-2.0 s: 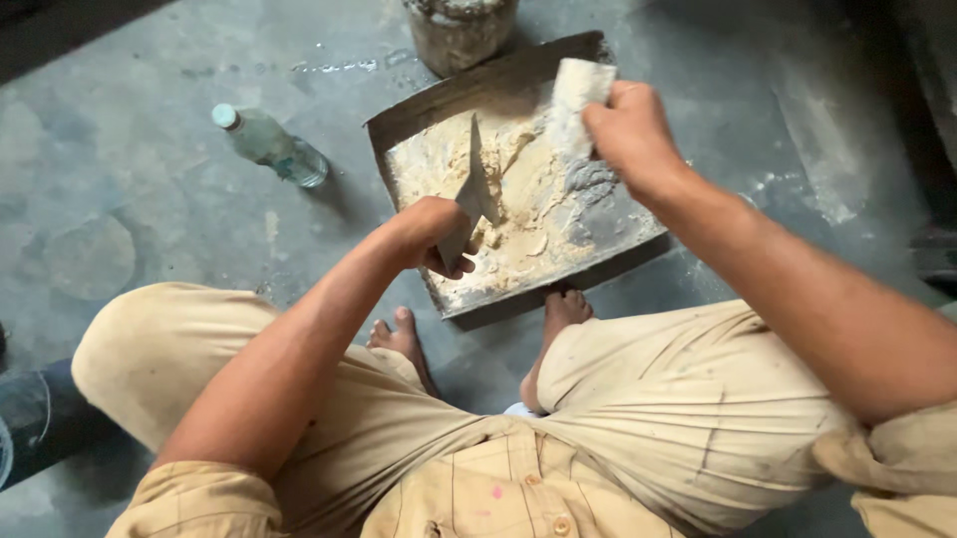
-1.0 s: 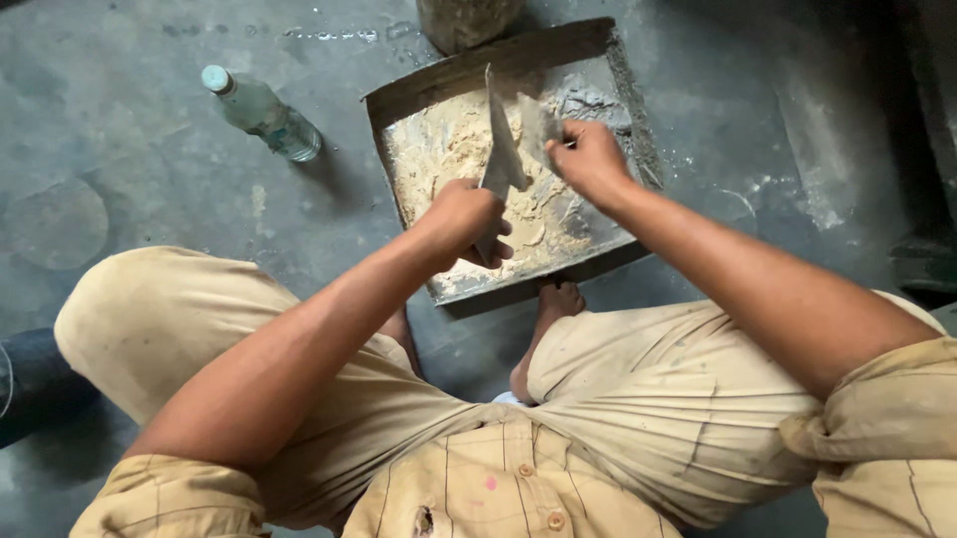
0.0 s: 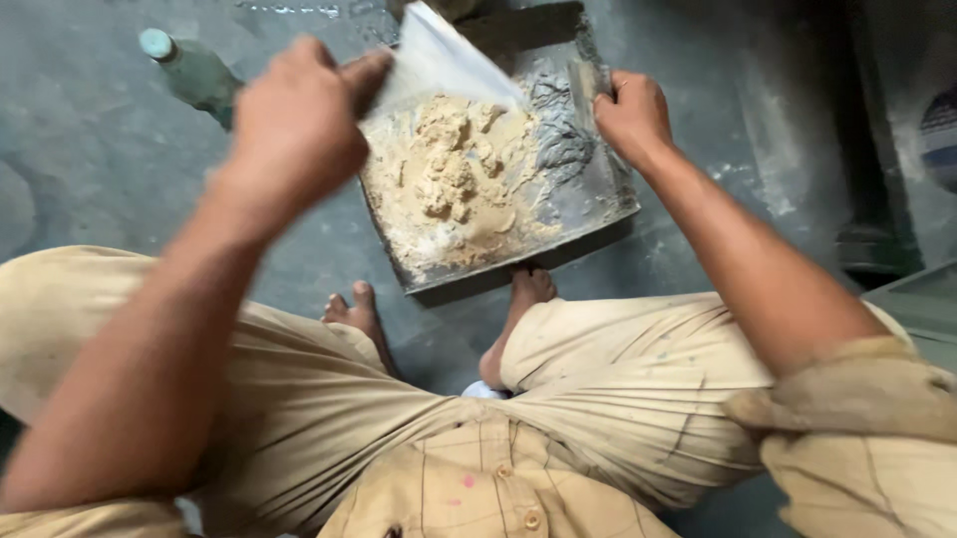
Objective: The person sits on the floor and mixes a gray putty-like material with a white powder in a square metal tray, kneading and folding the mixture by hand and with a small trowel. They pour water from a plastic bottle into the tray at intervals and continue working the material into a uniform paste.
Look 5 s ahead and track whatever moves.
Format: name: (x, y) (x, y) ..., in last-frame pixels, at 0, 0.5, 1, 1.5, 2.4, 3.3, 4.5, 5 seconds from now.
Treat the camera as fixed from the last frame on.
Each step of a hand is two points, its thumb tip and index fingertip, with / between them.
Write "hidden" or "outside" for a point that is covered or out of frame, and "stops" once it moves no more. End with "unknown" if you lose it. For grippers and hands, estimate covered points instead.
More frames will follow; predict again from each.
large triangular metal scraper: (431, 67) outside (319, 22) outside hidden hidden hidden hidden
small rectangular putty scraper: (600, 87) (556, 127) (507, 90) (551, 52) (503, 180) (591, 86) (465, 184) (445, 156)
left hand: (351, 111)/(388, 55) (273, 77)/outside (336, 79)/(358, 32) (306, 76)/outside outside unknown
right hand: (599, 100)/(596, 95) (553, 113)/(561, 120) (526, 93)/(517, 90) (546, 50)/(559, 53) (514, 150)/(524, 154) (590, 91)/(589, 97) (480, 194)/(473, 189) (463, 164)/(455, 165)

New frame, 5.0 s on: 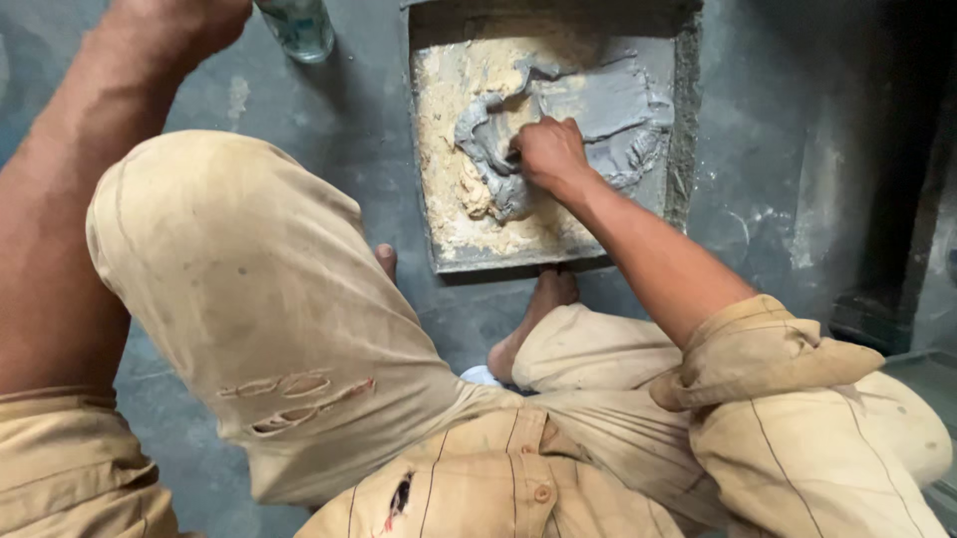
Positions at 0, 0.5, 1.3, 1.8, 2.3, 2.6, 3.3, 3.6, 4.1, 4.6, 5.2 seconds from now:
small rectangular putty scraper: (516, 146) (563, 228) (581, 257) stops
clear plastic water bottle: hidden (300, 20) (603, 47) (871, 130) (668, 177) (665, 183) (659, 178) (661, 174) (661, 160) (670, 149) (698, 120)
light blue bottle cap: hidden hidden hidden hidden (641, 54) (634, 62) (636, 73) (631, 75) (622, 54) (627, 51) (672, 71)
right hand: (523, 153)/(513, 151) (591, 247)/(571, 222) (546, 202)/(654, 3) (769, 209)/(799, 152) (690, 228)/(693, 169) (694, 228)/(694, 179) (690, 222)/(692, 172) (693, 218)/(696, 170) (689, 202)/(693, 157) (700, 190)/(701, 129) (695, 189)/(715, 124)

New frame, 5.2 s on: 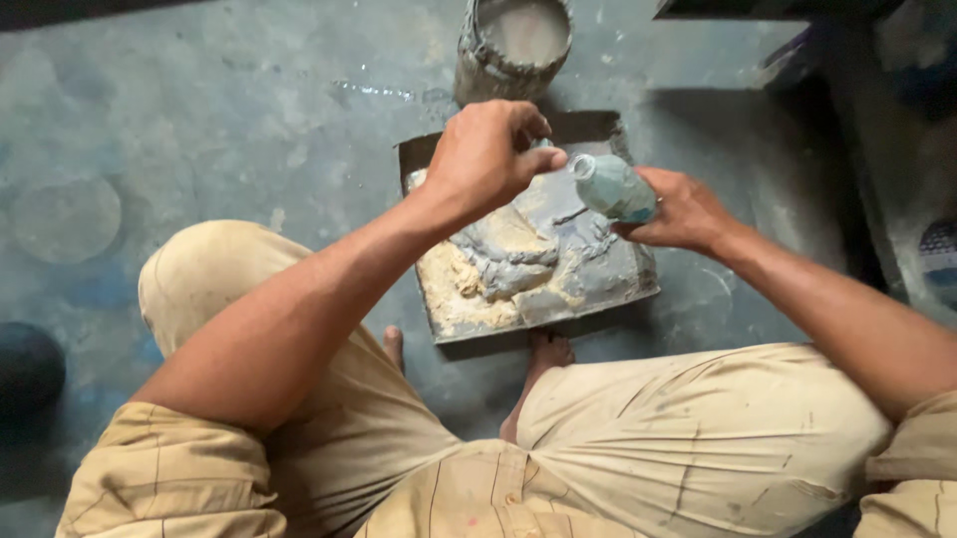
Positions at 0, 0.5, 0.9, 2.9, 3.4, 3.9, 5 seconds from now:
small rectangular putty scraper: (541, 305) (541, 305) (541, 305) (541, 272) (531, 237) (530, 254) (628, 188)
clear plastic water bottle: (613, 188) (590, 171) (584, 167) hidden (323, 131) stops
left hand: (561, 159)/(542, 131) (575, 142)/(544, 127) (561, 119)/(522, 145) unknown
right hand: (617, 234)/(618, 186) (590, 221)/(598, 166) (593, 213)/(598, 166) (543, 255)/(543, 259) (537, 242)/(530, 234) (532, 269)/(529, 271) (626, 175)/(633, 170)

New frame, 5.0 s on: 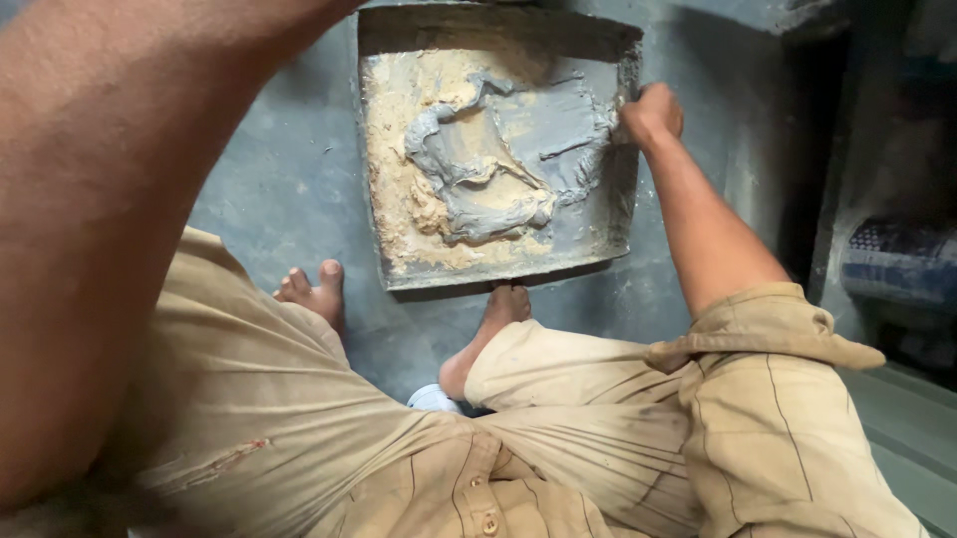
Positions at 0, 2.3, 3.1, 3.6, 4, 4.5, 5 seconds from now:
small rectangular putty scraper: (624, 120) (476, 90) (470, 129) (572, 163) (509, 135) (469, 143) (472, 138)
left hand: (457, 107)/(455, 84) (559, 38)/(615, 2) (811, 485)/(807, 446) outside/(700, 506) outside (587, 415)/(588, 390) (483, 396)/(486, 389)
right hand: (628, 104)/(635, 98) (467, 96)/(471, 76) (482, 142)/(468, 128) (582, 142)/(584, 143) (519, 107)/(518, 100) (483, 147)/(470, 133) (483, 130)/(481, 120)

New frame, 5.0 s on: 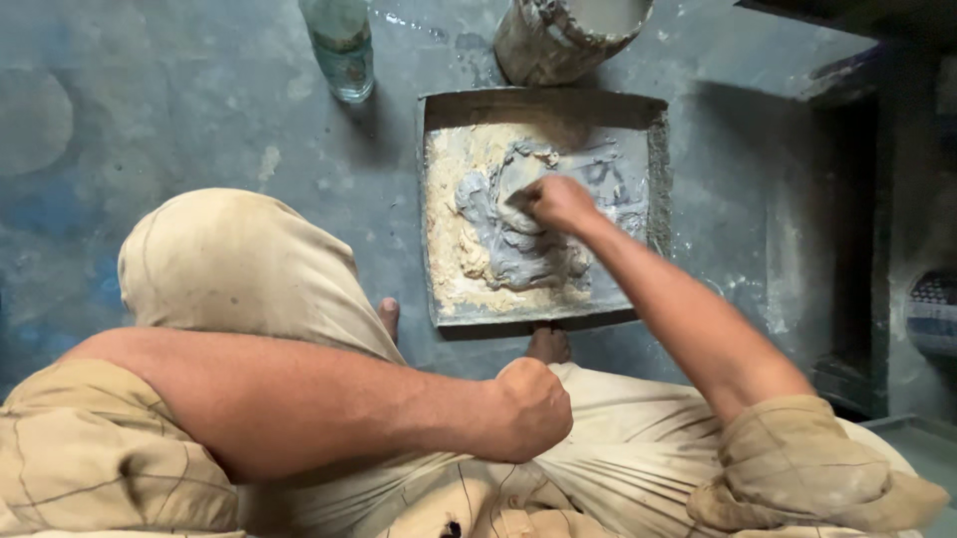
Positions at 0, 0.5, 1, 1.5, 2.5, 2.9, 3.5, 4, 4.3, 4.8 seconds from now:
small rectangular putty scraper: (519, 202) (538, 184) (554, 189) (568, 164) (591, 220) (513, 239) (501, 187) (534, 179) (509, 187) (471, 176)
left hand: (526, 429)/(529, 425) (517, 427)/(520, 421) (512, 435)/(516, 432) (512, 440)/(518, 432) (514, 449)/(517, 433) (511, 440)/(515, 425) (505, 449)/(508, 428) stops
right hand: (528, 195)/(527, 187) (548, 189)/(540, 177) (567, 172)/(565, 166) (574, 161)/(579, 156) (592, 216)/(595, 212) (529, 248)/(515, 245) (494, 225)/(487, 228) (520, 207)/(511, 211) (495, 207)/(490, 212) (461, 205)/(457, 206)

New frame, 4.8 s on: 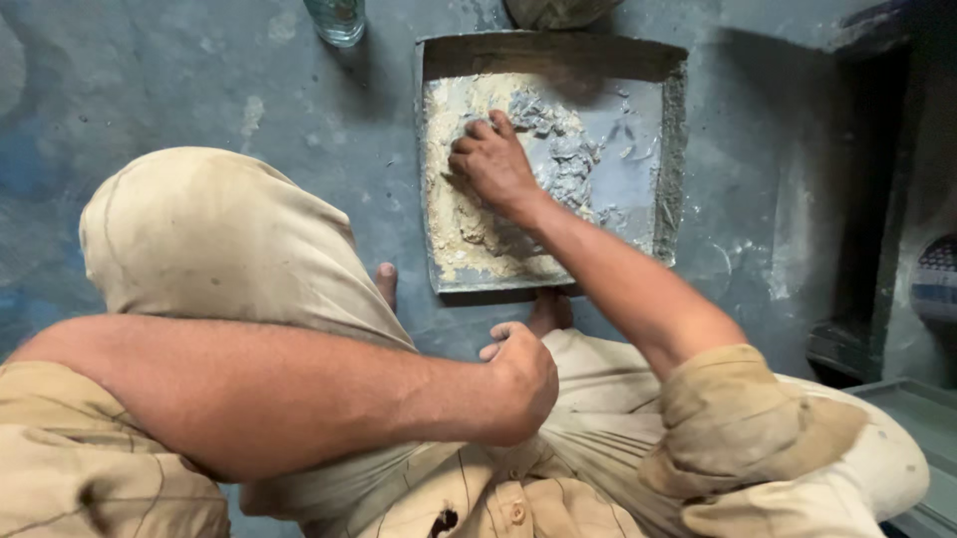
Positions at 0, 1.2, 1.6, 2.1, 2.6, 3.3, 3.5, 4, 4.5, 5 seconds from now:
small rectangular putty scraper: (473, 131) (561, 124) (585, 137) (501, 152) (557, 169) (522, 182) (482, 192) (503, 145) (505, 126) (451, 181)
left hand: (508, 409)/(509, 388) (503, 402)/(501, 384) (510, 412)/(503, 390) (505, 411)/(504, 388) (502, 418)/(501, 390) (493, 438)/(486, 401) (489, 433)/(488, 399) (493, 435)/(489, 397) (502, 431)/(495, 396) (498, 424)/(493, 397)
right hand: (462, 163)/(457, 164) (552, 113)/(555, 113) (583, 128)/(590, 130) (518, 167)/(506, 154) (543, 193)/(534, 196) (506, 229)/(505, 227) (473, 232)/(478, 229) (488, 199)/(489, 192) (503, 125)/(494, 137) (441, 209)/(448, 206)

